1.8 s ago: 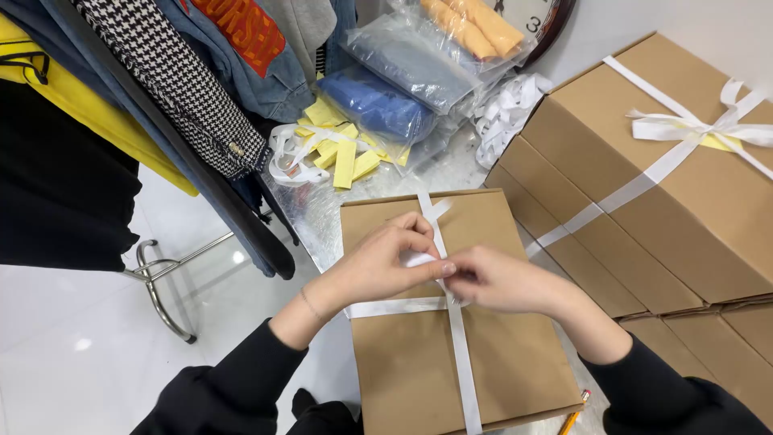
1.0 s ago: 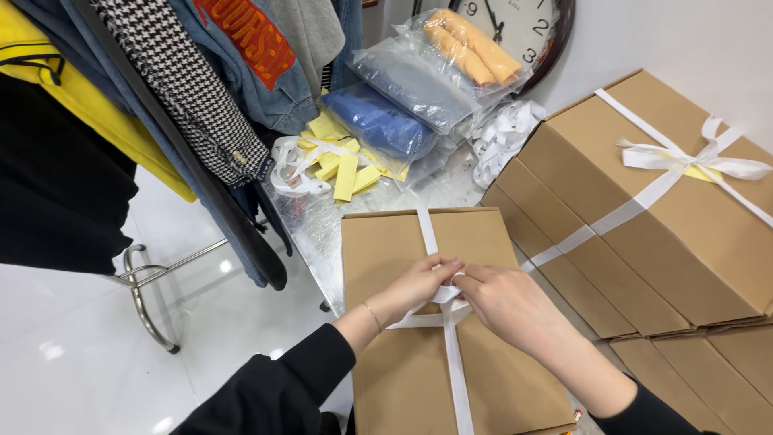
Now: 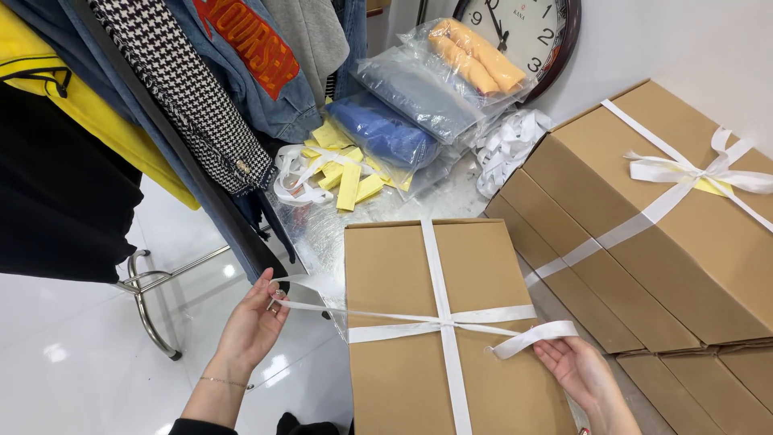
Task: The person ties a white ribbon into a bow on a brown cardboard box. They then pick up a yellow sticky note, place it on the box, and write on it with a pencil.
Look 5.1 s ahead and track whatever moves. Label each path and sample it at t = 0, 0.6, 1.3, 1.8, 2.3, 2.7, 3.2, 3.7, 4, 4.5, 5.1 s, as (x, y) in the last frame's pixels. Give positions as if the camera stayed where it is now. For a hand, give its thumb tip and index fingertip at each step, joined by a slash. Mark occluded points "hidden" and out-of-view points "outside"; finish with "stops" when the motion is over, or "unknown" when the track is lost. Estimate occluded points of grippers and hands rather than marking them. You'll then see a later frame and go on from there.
brown cardboard box: (447, 329) (447, 329) (439, 330) (436, 332) (438, 326) (437, 329) (429, 329) stops
left hand: (274, 286)/(271, 270) (270, 299)/(284, 298) (333, 338)/(340, 319) (332, 341)/(340, 330) (330, 322)/(344, 315) (330, 330)/(329, 321) (403, 315)/(401, 307) (419, 313)/(386, 308) (405, 291)/(388, 343) (419, 274)/(432, 272) (450, 298)/(465, 289)
right hand: (562, 335)/(547, 327) (616, 334)/(596, 345) (550, 327)/(534, 343) (541, 337)/(530, 358) (546, 328)/(521, 340) (558, 339)/(539, 345) (487, 359)/(503, 366) (479, 362)/(486, 376) (493, 330)/(490, 337) (504, 321)/(488, 324) (473, 300)/(476, 286)

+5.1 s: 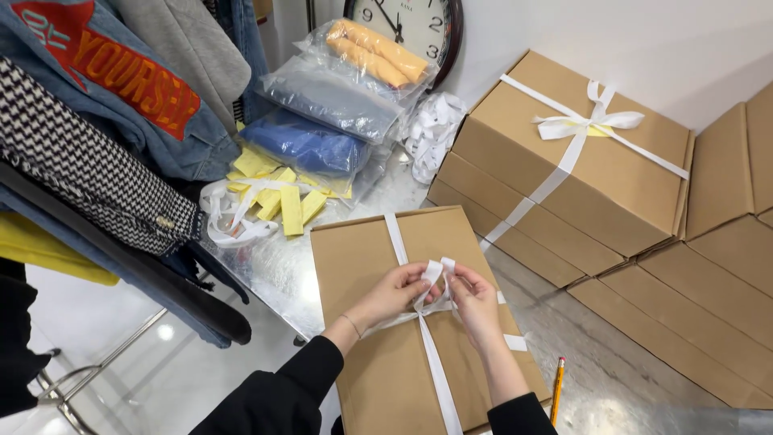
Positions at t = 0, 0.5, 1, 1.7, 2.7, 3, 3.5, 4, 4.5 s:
left hand: (432, 286)/(442, 273) (435, 291)/(420, 269) (424, 300)/(429, 275) (388, 293)/(387, 293) (420, 351)/(426, 322) (395, 357)/(392, 329) (357, 334)/(355, 334) (350, 319)/(347, 304) (436, 347)/(432, 311)
right hand: (450, 279)/(449, 267) (443, 278)/(439, 272) (439, 300)/(434, 299) (458, 321)/(451, 313) (480, 296)/(480, 296) (460, 391)/(463, 389) (415, 314)/(418, 306) (450, 337)/(464, 314) (449, 364)/(456, 368)

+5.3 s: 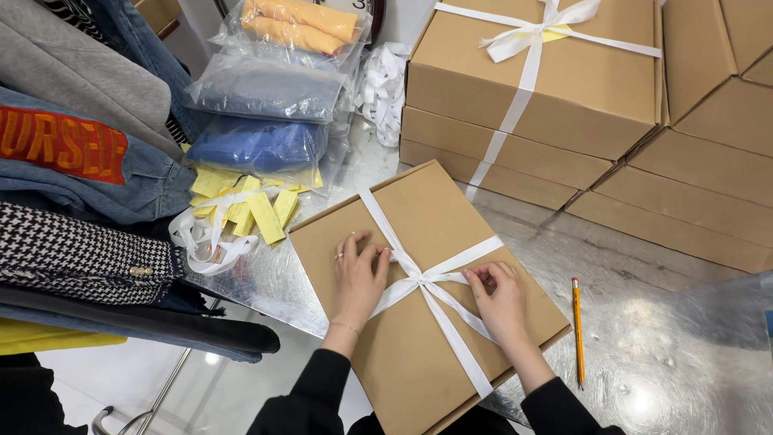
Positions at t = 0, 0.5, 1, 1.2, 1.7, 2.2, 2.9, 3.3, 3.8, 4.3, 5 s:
brown cardboard box: (425, 288) (425, 288) (425, 288) (425, 288) (410, 304) (426, 291) (464, 259) (505, 240) stops
white ribbon: (420, 279) (420, 283) (420, 280) (420, 280) (409, 284) (422, 283) (457, 241) (496, 245) stops
folded yellow sticky note: (266, 217) (266, 217) (266, 217) (266, 217) (266, 217) (266, 217) (266, 217) (266, 217) (266, 217) (270, 217) (290, 197)
left hand: (387, 253)/(381, 257) (366, 272)/(364, 278) (345, 282)/(325, 260) (294, 361)/(292, 351) outside/(316, 434) outside/(365, 423) (340, 300)/(337, 282) (311, 283)/(323, 284) (275, 256)/(277, 260) (290, 252)/(288, 246) (249, 240)/(238, 231)
right hand: (466, 273)/(471, 277) (471, 273)/(477, 279) (535, 268)/(534, 249) (565, 290)/(560, 277) (518, 418)/(514, 414) (566, 298)/(565, 277) (551, 312)/(567, 329) (417, 266)/(413, 257) (303, 248)/(303, 241) (283, 239)/(293, 232) (318, 220)/(315, 221)

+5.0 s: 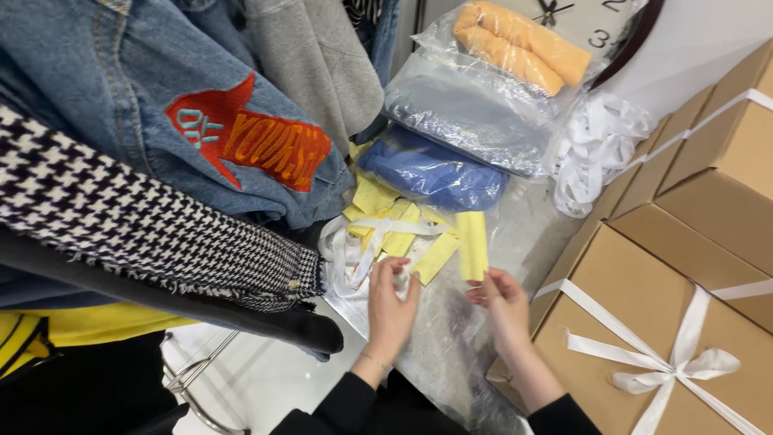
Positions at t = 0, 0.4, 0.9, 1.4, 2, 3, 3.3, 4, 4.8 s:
folded yellow sticky note: (472, 245) (486, 249) (486, 253) (463, 259) (432, 299) (465, 300) (476, 315) (462, 309) (462, 309)
folded yellow sticky note: (435, 257) (444, 249) (437, 261) (410, 267) hidden hidden hidden hidden hidden
wide yellow sticky note: hidden hidden (399, 243) (399, 247) (398, 252) (444, 270) (449, 290) (447, 312) (447, 312)
folded yellow sticky note: hidden hidden hidden hidden hidden hidden hidden (462, 229) (441, 218)
left hand: (418, 280)/(409, 266) (442, 276)/(437, 250) (426, 269)/(420, 258) (410, 284)/(416, 274) (409, 318)/(414, 307) (408, 300)/(413, 268) (413, 282)/(418, 267) (384, 306)/(399, 297) (396, 326)/(417, 320)
right hand: (486, 276)/(479, 273) (496, 271)/(497, 272) (496, 282)/(502, 268) (480, 285)/(470, 271) (407, 250)/(401, 258) (463, 284)/(466, 300) (461, 295)/(469, 306) (447, 253)/(445, 242) (474, 234)/(459, 222)

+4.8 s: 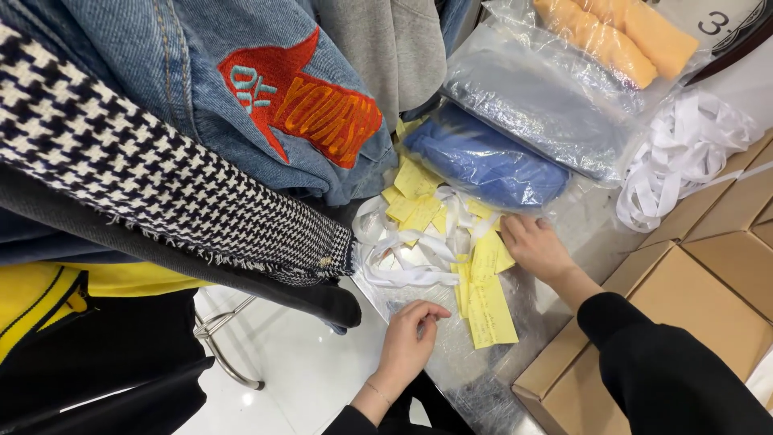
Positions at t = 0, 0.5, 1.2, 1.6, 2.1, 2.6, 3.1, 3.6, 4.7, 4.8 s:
folded yellow sticky note: (499, 312) (502, 313) hidden hidden (480, 262) (521, 304) stops
wide yellow sticky note: (483, 313) (481, 300) hidden hidden (465, 260) (507, 296) stops
folded yellow sticky note: (486, 213) (500, 175) (540, 270) (535, 321) (539, 265) (598, 364) outside outside outside outside
left hand: (426, 321)/(448, 319) (502, 346)/(515, 322) (480, 279)/(483, 278) (525, 315)/(533, 275) (469, 249)/(457, 262) (575, 372)/(583, 374) outside outside outside outside
right hand: (519, 234)/(504, 218) (518, 202)/(528, 215) (585, 301)/(577, 294) (577, 345)/(568, 339) (551, 303)/(551, 281) (611, 402)/(687, 367) outside outside outside outside

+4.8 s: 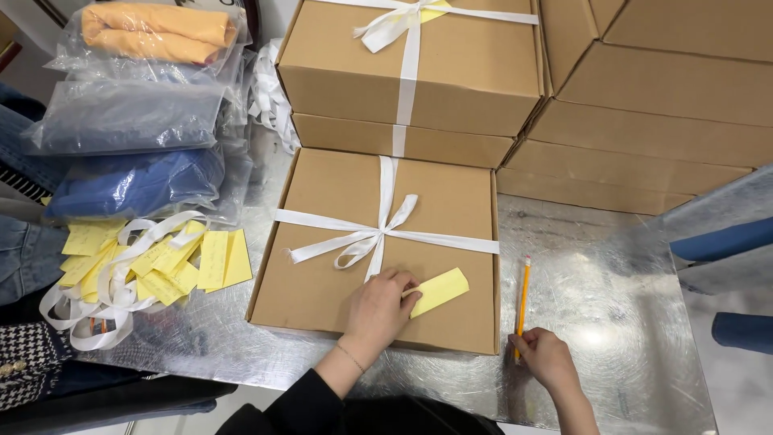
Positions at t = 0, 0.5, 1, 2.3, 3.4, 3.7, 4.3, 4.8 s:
folded yellow sticky note: (437, 291) (425, 306) (417, 314) (426, 305) stops
orange pencil with eraser: (522, 309) (546, 308) (494, 304) (477, 303) (475, 305) (475, 306) (473, 308) (479, 306)
left hand: (416, 295)/(412, 291) (405, 321)/(401, 321) (408, 347)/(404, 335) (405, 338)/(403, 329) (404, 338)/(402, 330) (404, 339)/(402, 331) (404, 340)/(402, 332) (403, 337)/(403, 325)
right hand: (512, 337)/(521, 348) (472, 284)/(484, 282) (429, 289)/(435, 286) (411, 293)/(425, 311) (413, 291)/(429, 311) (415, 290)/(429, 311) (419, 290)/(433, 310) (421, 288)/(444, 308)

